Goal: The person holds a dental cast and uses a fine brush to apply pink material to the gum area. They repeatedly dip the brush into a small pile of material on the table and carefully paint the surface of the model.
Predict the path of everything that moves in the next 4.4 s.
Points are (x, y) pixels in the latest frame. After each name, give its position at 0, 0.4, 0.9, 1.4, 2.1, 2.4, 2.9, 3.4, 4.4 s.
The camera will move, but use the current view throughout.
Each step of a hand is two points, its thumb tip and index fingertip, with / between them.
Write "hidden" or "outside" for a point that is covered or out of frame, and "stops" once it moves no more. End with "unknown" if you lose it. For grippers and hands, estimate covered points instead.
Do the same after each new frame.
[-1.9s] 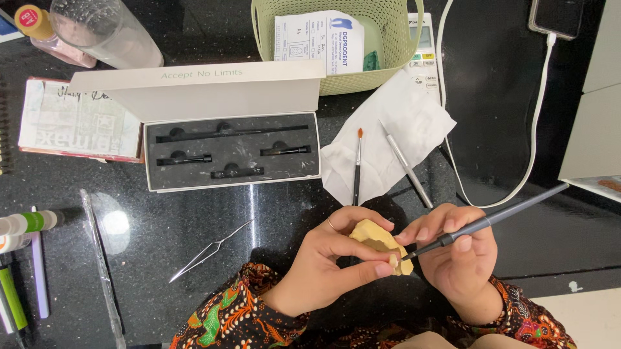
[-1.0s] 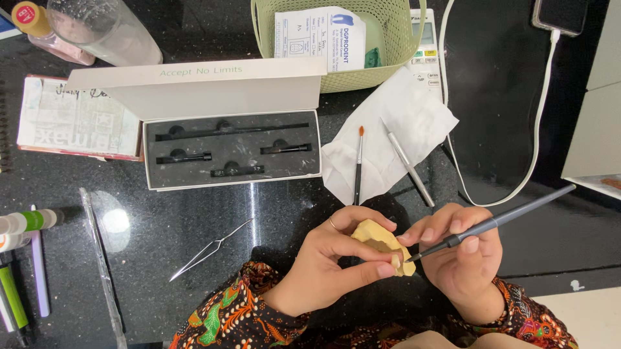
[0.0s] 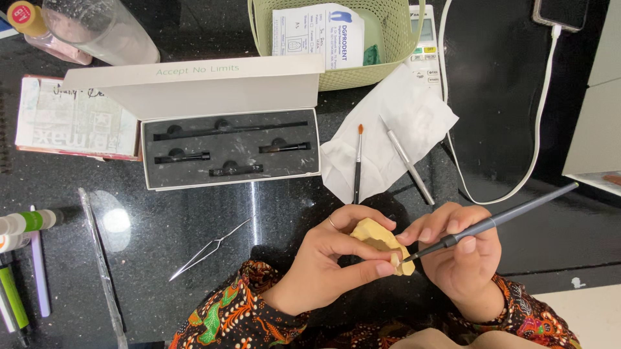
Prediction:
yellow dental cast: (381, 243) (382, 243) (379, 234) (377, 230) (362, 208) (359, 209) (359, 209) (325, 189) (311, 172)
gray-handled fine brush: (488, 223) (489, 222) (515, 236) (512, 265) (497, 243) (475, 242) (436, 234) (467, 190) (514, 302)
black brush with orange bristles: (357, 177) (357, 177) (357, 177) (357, 177) (357, 177) (357, 177) (357, 177) (357, 177) (466, 289)
left hand: (389, 272)/(394, 259) (389, 273)/(393, 259) (383, 258)/(387, 247) (382, 256)/(385, 246) (352, 213)/(365, 214) (347, 211)/(362, 208) (347, 213)/(360, 212) (311, 201)/(322, 198) (307, 183)/(314, 181)
right hand: (468, 240)/(450, 230) (471, 237)/(452, 229) (486, 247)/(468, 230) (484, 269)/(472, 241) (472, 237)/(472, 222) (456, 233)/(460, 216) (417, 226)/(422, 207) (446, 175)/(445, 164) (468, 274)/(497, 280)

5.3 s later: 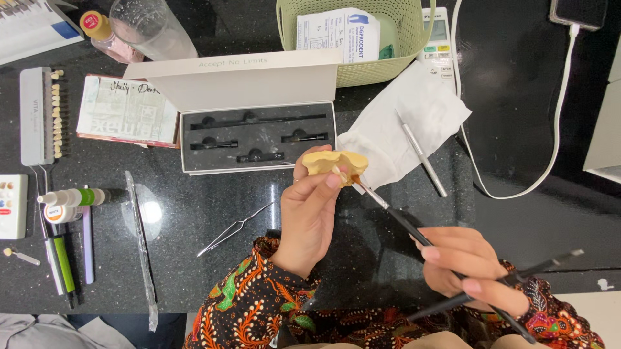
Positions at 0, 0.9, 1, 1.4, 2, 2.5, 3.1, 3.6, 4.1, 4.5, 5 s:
gray-handled fine brush: (499, 284) (509, 293) (499, 283) (513, 284) (506, 282) (507, 286) (512, 295) (516, 293) (516, 294) (510, 280) (511, 285)
black brush with orange bristles: (441, 257) (451, 262) (443, 257) (452, 253) (450, 257) (448, 257) (444, 253) (453, 257) (453, 257) (453, 251) (452, 251)
left hand: (331, 179)/(338, 174) (327, 175)/(338, 172) (327, 174)/(339, 170) (327, 172)/(339, 165) (331, 175)/(341, 171) (334, 175)/(345, 173) (332, 171)/(346, 170) (334, 173)/(348, 169) (333, 172)/(346, 170) (333, 170)/(347, 167) (330, 170)/(341, 161)
right hand: (447, 266)/(461, 255) (461, 268)/(475, 260) (448, 265)/(475, 271) (462, 267)/(481, 261) (466, 277)/(475, 256) (460, 268)/(469, 258) (456, 268)/(482, 259) (479, 278)/(476, 257) (470, 268)/(484, 264) (461, 260)/(469, 254) (451, 259)/(462, 250)

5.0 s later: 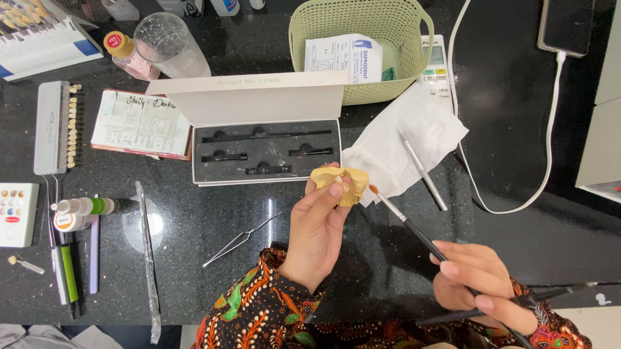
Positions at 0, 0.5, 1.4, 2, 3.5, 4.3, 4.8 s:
yellow dental cast: (341, 183) (342, 183) (333, 180) (336, 178) (459, 91) (451, 101) (451, 99)
gray-handled fine brush: (508, 303) (501, 304) (409, 231) (415, 199) (493, 138) (505, 146) (516, 160)
black brush with orange bristles: (451, 268) (444, 270) (386, 187) (377, 184) stops
white tissue sheet: (404, 142) (404, 142) (404, 142) (404, 142) (431, 143) (434, 147) (437, 149)
left hand: (335, 187)/(345, 179) (335, 188)/(347, 186) (325, 184)/(337, 181) (327, 181)/(332, 158) (461, 85)/(458, 79) (456, 94)/(459, 91) (457, 93)/(458, 90)
right hand: (450, 277)/(460, 268) (449, 285)/(470, 279) (409, 227)/(398, 221) (401, 212)/(403, 199) (473, 126)/(486, 120) (487, 132)/(502, 126) (497, 151)/(509, 145)

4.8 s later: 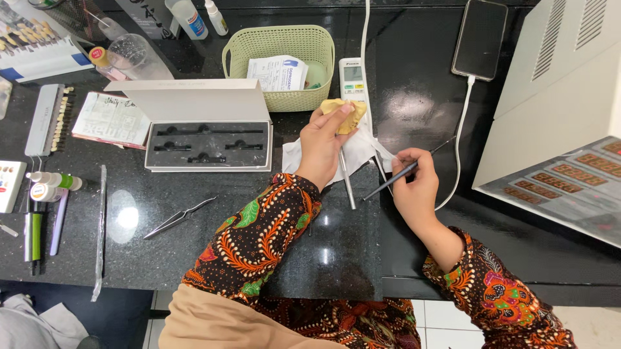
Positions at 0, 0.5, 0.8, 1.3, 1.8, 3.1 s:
yellow dental cast: (343, 114) (345, 116) (345, 117) (332, 161) (285, 218) (276, 211)
gray-handled fine brush: (408, 169) (401, 217) (426, 256) (452, 238) (396, 207) (390, 196)
white tissue sheet: (340, 155) (335, 156) (331, 158) (305, 169) stops
torn strip of white tissue: (383, 153) (375, 187) (381, 227) (405, 224) (356, 208) (356, 208)
left hand: (344, 109)/(351, 108) (346, 109)/(353, 110) (346, 109)/(352, 109) (327, 154)/(337, 149) (287, 214)/(295, 212) (287, 216)/(280, 219)
right hand: (394, 161)/(402, 156) (397, 216)/(387, 208) (411, 253)/(406, 245) (429, 226)/(436, 214) (375, 202)/(381, 190) (373, 188)/(378, 181)

